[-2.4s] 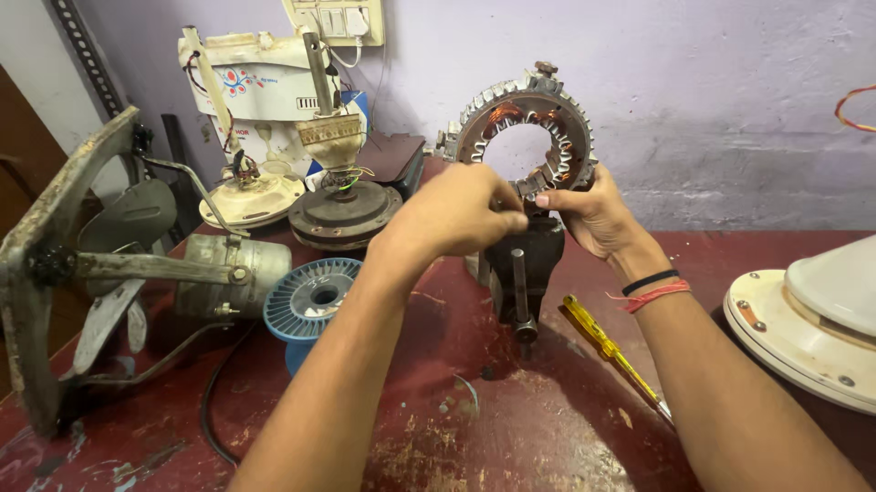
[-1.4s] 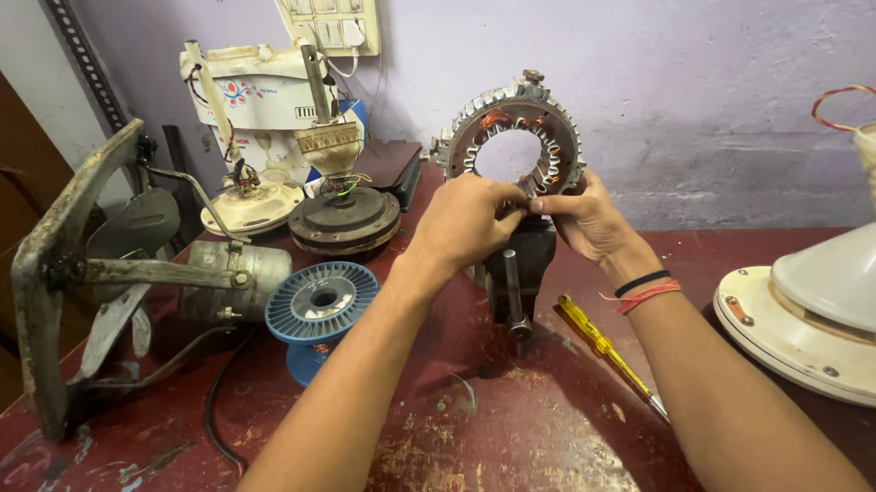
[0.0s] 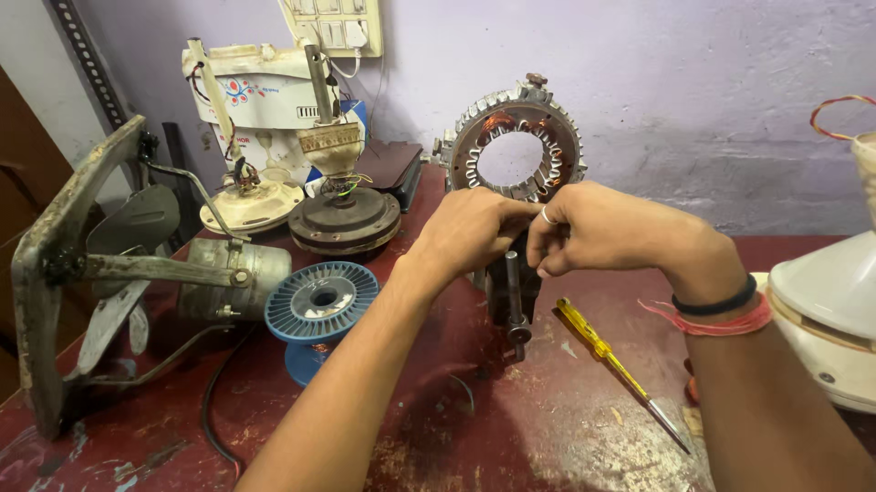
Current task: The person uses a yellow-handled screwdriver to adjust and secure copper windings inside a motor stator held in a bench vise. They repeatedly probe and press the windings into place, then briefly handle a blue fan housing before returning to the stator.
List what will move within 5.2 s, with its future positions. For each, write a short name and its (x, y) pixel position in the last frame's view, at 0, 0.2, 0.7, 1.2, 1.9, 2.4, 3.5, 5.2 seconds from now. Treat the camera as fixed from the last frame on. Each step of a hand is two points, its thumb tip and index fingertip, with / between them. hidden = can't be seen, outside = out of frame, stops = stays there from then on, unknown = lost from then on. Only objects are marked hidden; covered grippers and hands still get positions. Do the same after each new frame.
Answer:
blue spool of copper wire: (319, 314) (319, 314) (319, 314) (319, 314) (339, 321) (381, 280) (319, 69) (204, 85)
left hand: (521, 232)/(543, 214) (520, 237)/(537, 220) (521, 222)/(521, 201) (521, 200)/(514, 195) (374, 267)/(351, 256) (404, 181)/(406, 213) (275, 51)/(306, 62) (209, 49)/(246, 58)
right hand: (548, 269)/(534, 261) (542, 258)/(526, 243) (532, 186)/(529, 179) (522, 185)/(520, 180) (505, 222)/(496, 208) (468, 282)/(447, 236) (466, 204)/(473, 103) outside

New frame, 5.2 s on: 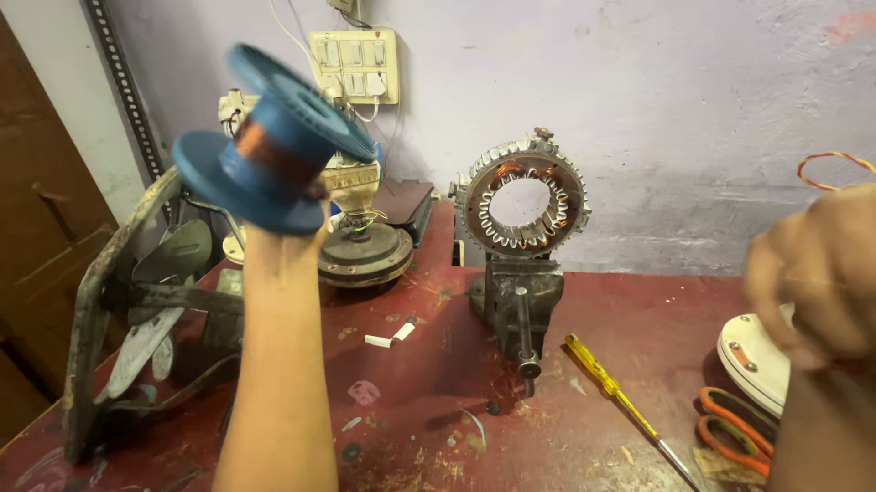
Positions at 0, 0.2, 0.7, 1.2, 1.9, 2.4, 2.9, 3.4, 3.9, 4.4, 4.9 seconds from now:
blue spool of copper wire: (276, 144) (334, 188) (266, 150) (397, 288) (447, 368) stops
left hand: (266, 107)/(296, 113) (253, 131)/(281, 135) (274, 121)/(300, 123) (407, 196)/(410, 217) (455, 301)/(450, 300) (539, 251)/(529, 241) (549, 259)/(543, 240) (545, 265)/(542, 237) (556, 278)/(554, 237) (555, 281)/(559, 262) (563, 271)/(549, 270)
right hand: outside outside outside outside (793, 359)/(745, 408) (640, 170)/(646, 172) (635, 181)/(654, 201) (584, 272)/(592, 252) (630, 159)/(580, 174) (601, 176)/(565, 178) (602, 181)/(569, 182)

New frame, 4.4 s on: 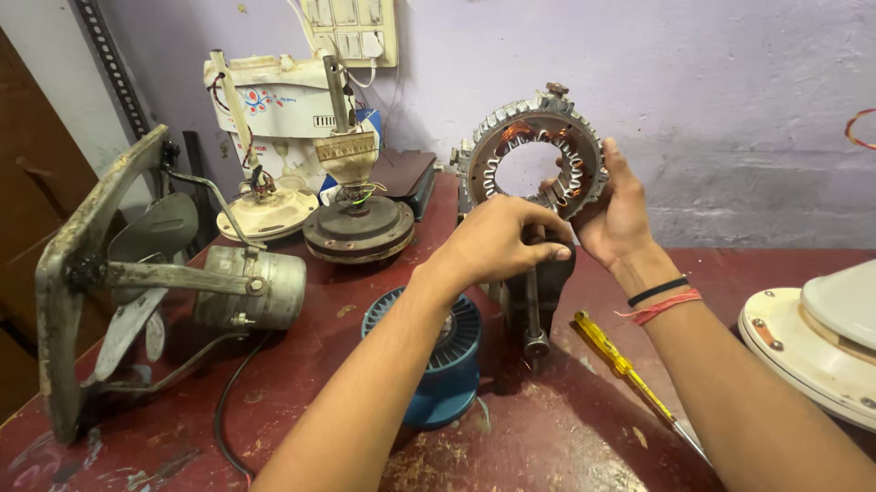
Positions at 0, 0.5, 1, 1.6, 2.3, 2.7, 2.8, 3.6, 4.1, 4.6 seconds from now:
left hand: (561, 258)/(566, 236) (570, 247)/(555, 245) (612, 280)/(582, 278) (624, 366)/(607, 364) (604, 277)/(535, 283) (576, 271)/(534, 268) (561, 260)/(525, 251) (544, 235)/(573, 204) (523, 243)/(572, 211) (540, 229)/(560, 208)
right hand: (615, 141)/(574, 144) (616, 146)/(578, 148) (609, 146)/(568, 147) (608, 146)/(570, 142) (544, 210)/(550, 173) (549, 217)/(549, 176) (548, 219)/(550, 178) (579, 233)/(596, 251) (598, 278)/(614, 282) (598, 206)/(600, 202)

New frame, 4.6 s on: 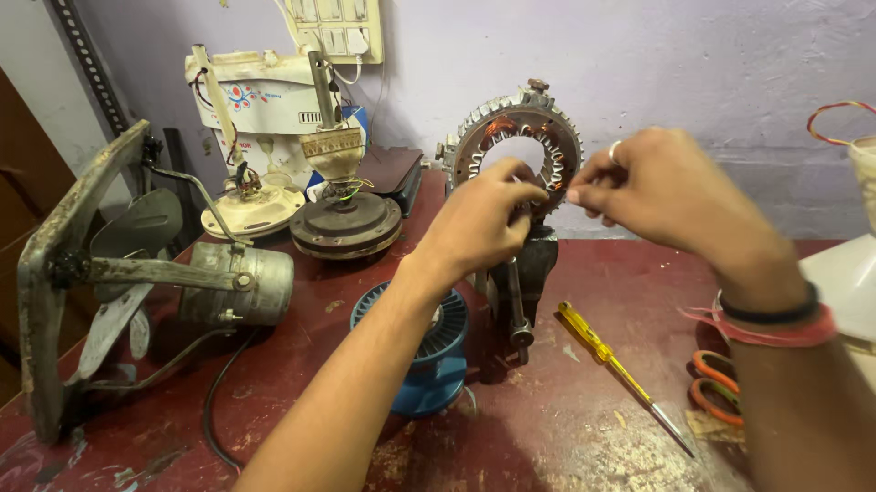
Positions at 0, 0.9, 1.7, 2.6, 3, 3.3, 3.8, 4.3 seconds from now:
left hand: (524, 218)/(543, 198) (502, 203)/(525, 179) (495, 219)/(501, 213) (531, 221)/(514, 206) (518, 219)/(501, 193) (532, 218)/(521, 180) (528, 207)/(514, 200) (538, 206)/(511, 189)
right hand: (578, 194)/(580, 191) (554, 193)/(545, 180) (540, 192)/(534, 183) (533, 200)/(531, 187) (555, 192)/(550, 184) (540, 190)/(540, 185) (551, 199)/(543, 187) (551, 192)/(548, 183)

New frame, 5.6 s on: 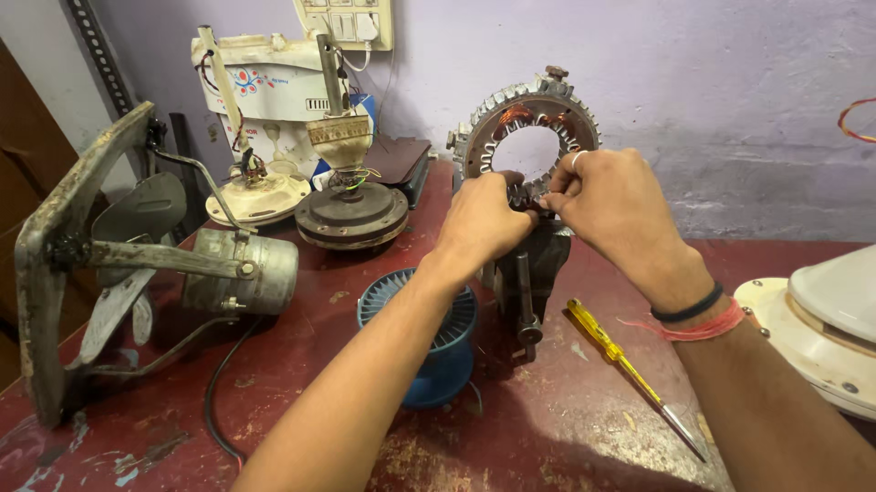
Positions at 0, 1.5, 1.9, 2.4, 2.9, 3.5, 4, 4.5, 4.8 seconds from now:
left hand: (532, 213)/(520, 181) (528, 198)/(522, 175) (524, 198)/(513, 180) (522, 199)/(508, 182) (523, 200)/(508, 187) (531, 204)/(508, 189) (532, 205)/(507, 190) (532, 204)/(509, 189) (534, 203)/(538, 162)
right hand: (549, 199)/(557, 190) (645, 96)/(630, 125) (627, 102)/(544, 128) (633, 113)/(553, 144) (629, 114)/(537, 122) (637, 112)/(534, 130) (636, 113)/(542, 148) (631, 110)/(535, 124) (627, 118)/(539, 127)

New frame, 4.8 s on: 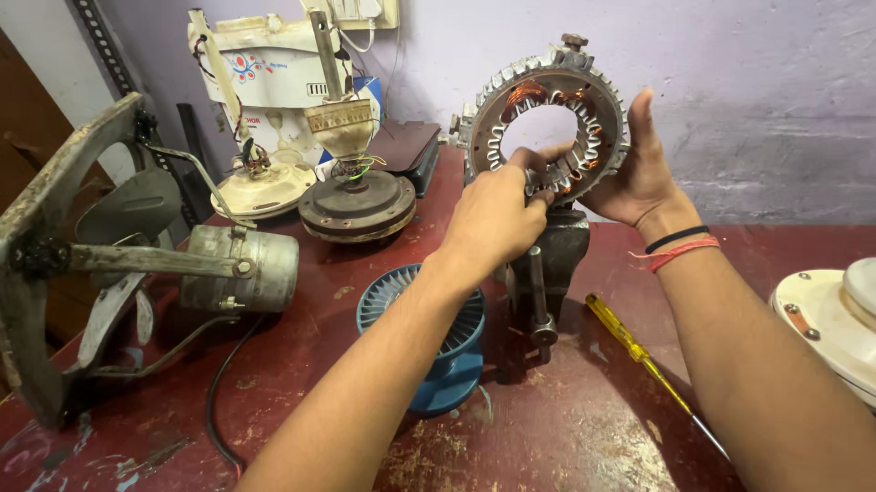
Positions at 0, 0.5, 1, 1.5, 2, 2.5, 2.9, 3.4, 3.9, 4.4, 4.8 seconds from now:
left hand: (548, 194)/(553, 149) (550, 201)/(548, 170) (550, 199)/(540, 167) (545, 197)/(535, 169) (551, 199)/(540, 166) (612, 215)/(550, 232) (603, 239)/(570, 250) (603, 235)/(571, 244) (579, 204)/(565, 217) (590, 277)/(586, 278) (590, 305)/(584, 300)
right hand: (656, 94)/(555, 108) (659, 135)/(566, 154) (662, 131)/(566, 152) (622, 164)/(570, 154) (601, 160)/(566, 158) (580, 180)/(563, 163) (576, 185)/(558, 159) (580, 184)/(563, 159) (583, 186)/(570, 168) (590, 182)/(561, 156) (563, 189)/(554, 153)

